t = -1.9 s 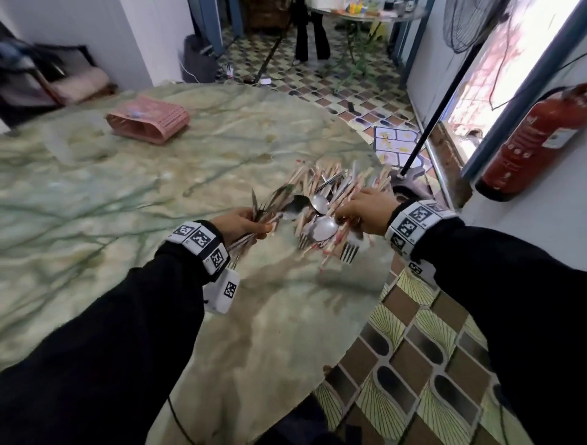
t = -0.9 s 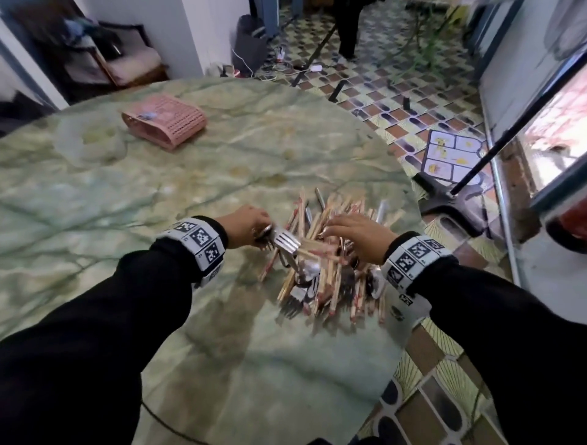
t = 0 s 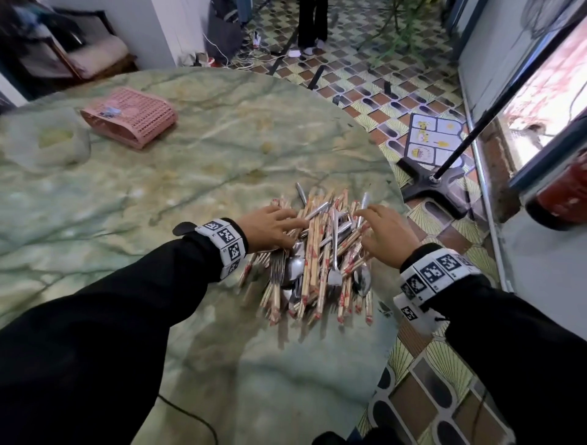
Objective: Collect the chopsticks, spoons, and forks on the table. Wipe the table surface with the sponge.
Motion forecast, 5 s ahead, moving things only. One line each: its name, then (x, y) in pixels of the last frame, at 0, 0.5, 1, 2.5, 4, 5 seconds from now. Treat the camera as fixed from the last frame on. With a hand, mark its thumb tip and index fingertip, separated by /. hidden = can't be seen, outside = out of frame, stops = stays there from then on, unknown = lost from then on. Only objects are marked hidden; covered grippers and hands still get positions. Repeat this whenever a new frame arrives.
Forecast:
large bunch of chopsticks, spoons and forks: (316, 257) (313, 256) (312, 256) (310, 271) (312, 263) (312, 263)
left hand: (253, 260)/(276, 255) (267, 213)/(252, 191) (295, 234)/(256, 235) (282, 246)/(274, 230) (124, 302)/(133, 263) outside
right hand: (365, 235)/(354, 212) (369, 251)/(388, 281) (335, 245)/(350, 274) (338, 270)/(358, 272) (179, 315)/(197, 273) outside/(24, 242)

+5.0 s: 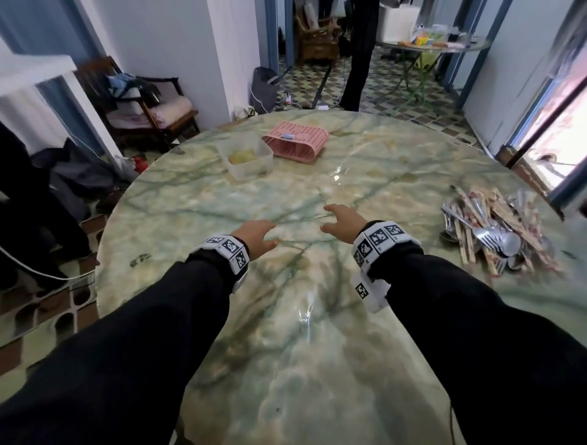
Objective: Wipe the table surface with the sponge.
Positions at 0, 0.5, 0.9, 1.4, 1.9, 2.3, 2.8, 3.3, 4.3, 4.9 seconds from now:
pink plastic cutlery basket: (296, 141) (296, 141) (296, 141) (296, 141) (299, 143) (327, 143) (415, 196) (459, 223) (465, 228) (465, 228)
left hand: (276, 240)/(274, 220) (252, 218)/(257, 200) (260, 202)/(267, 190) (262, 210)/(276, 190) (262, 210)/(276, 191) (264, 206)/(277, 188) (320, 256)/(335, 235) (339, 299)/(351, 270) (328, 249)/(337, 225) (257, 216)/(272, 203)
right hand: (321, 227)/(325, 206) (298, 207)/(305, 193) (304, 178)/(303, 166) (307, 161)/(309, 154) (317, 170)/(318, 167) (330, 141)/(333, 150) (441, 195)/(448, 204) (486, 247)/(491, 254) (377, 243)/(385, 224) (289, 228)/(309, 214)

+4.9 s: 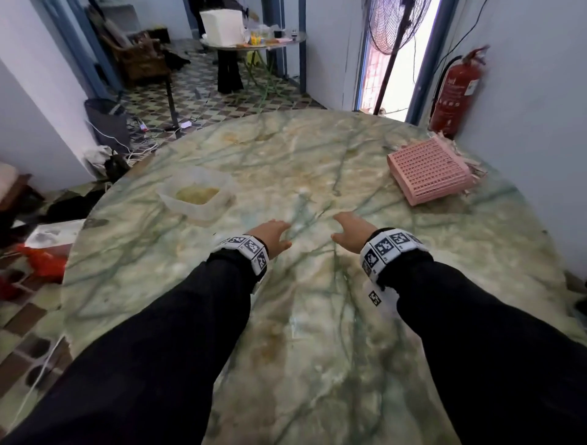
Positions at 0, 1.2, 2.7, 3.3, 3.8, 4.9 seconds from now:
yellow sponge: (196, 194) (196, 194) (196, 194) (191, 188) (218, 205) (208, 195)
left hand: (290, 240)/(289, 220) (201, 240)/(218, 228) (169, 179)/(182, 167) (197, 172)/(212, 168) (199, 174)/(217, 169) (191, 174)/(211, 166)
right hand: (333, 233)/(336, 212) (245, 248)/(270, 237) (157, 185)/(178, 185) (176, 183)/(162, 182) (193, 188)/(210, 199) (184, 180)/(194, 183)

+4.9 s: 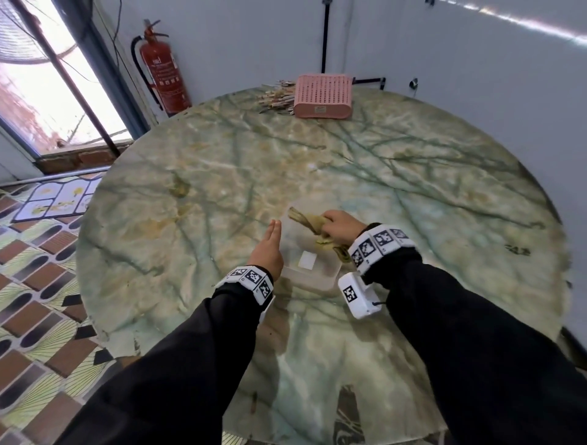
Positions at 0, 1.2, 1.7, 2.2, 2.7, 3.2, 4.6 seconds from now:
yellow sponge: (321, 231) (392, 303) (417, 355) (361, 362) (404, 256) (486, 274) (476, 229)
left hand: (271, 250)/(277, 218) (329, 383)/(307, 329) (331, 389)/(307, 328) (327, 391)/(302, 327) (381, 367)/(354, 316) (435, 382)/(382, 316) (442, 330)/(383, 285)
right hand: (322, 232)/(319, 230) (393, 314)/(383, 284) (431, 406)/(411, 350) (391, 397)/(356, 375) (418, 272)/(398, 249) (519, 294)/(485, 260) (517, 237)/(484, 217)

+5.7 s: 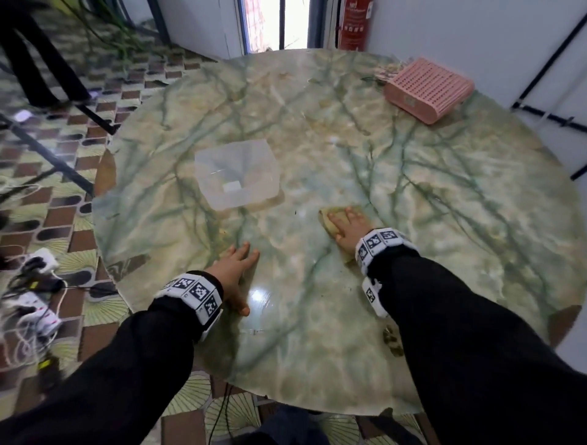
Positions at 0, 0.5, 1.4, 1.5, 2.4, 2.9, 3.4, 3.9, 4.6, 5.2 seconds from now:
yellow sponge: (338, 223) (382, 320) (485, 321) (465, 263) (493, 218) (517, 303) (451, 202) (541, 257) (565, 245) (538, 246)
left hand: (245, 313)/(254, 247) (246, 312)/(252, 246) (367, 359)/(341, 299) (369, 365)/(342, 299) (386, 352)/(338, 297) (458, 311)/(408, 263) (463, 314)/(414, 262) (463, 312)/(410, 264) (482, 267)/(436, 230) (486, 264)/(440, 228)
right hand: (335, 235)/(329, 211) (390, 341)/(364, 331) (507, 342)/(458, 305) (501, 275)/(458, 247) (488, 229)/(475, 204) (538, 312)/(515, 324) (460, 217)/(436, 200) (566, 274)/(524, 252) (579, 246)/(558, 251) (554, 249)/(534, 255)

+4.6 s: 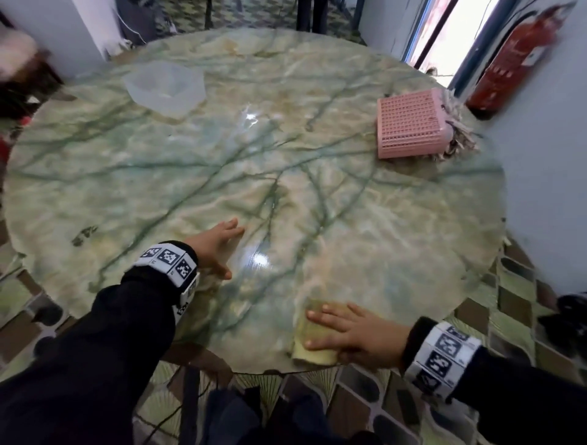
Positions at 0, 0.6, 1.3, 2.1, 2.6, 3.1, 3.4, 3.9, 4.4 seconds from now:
yellow sponge: (318, 333) (292, 308) (338, 274) (395, 262) (334, 195) (392, 198) (295, 179) (356, 186) (234, 228)
left hand: (230, 277)/(239, 224) (233, 276)/(240, 222) (284, 258)/(276, 215) (320, 260)/(306, 211) (270, 239)/(270, 202) (229, 227)/(228, 188) (228, 227)/(228, 187) (224, 215)/(228, 187) (200, 179)/(207, 157)
right hand: (332, 350)/(302, 329) (305, 326)/(276, 310) (351, 294)/(325, 274) (410, 277)/(381, 263) (335, 210)/(322, 189) (387, 203)/(394, 184) (294, 194)/(285, 172) (352, 194)/(361, 174) (246, 242)/(223, 220)

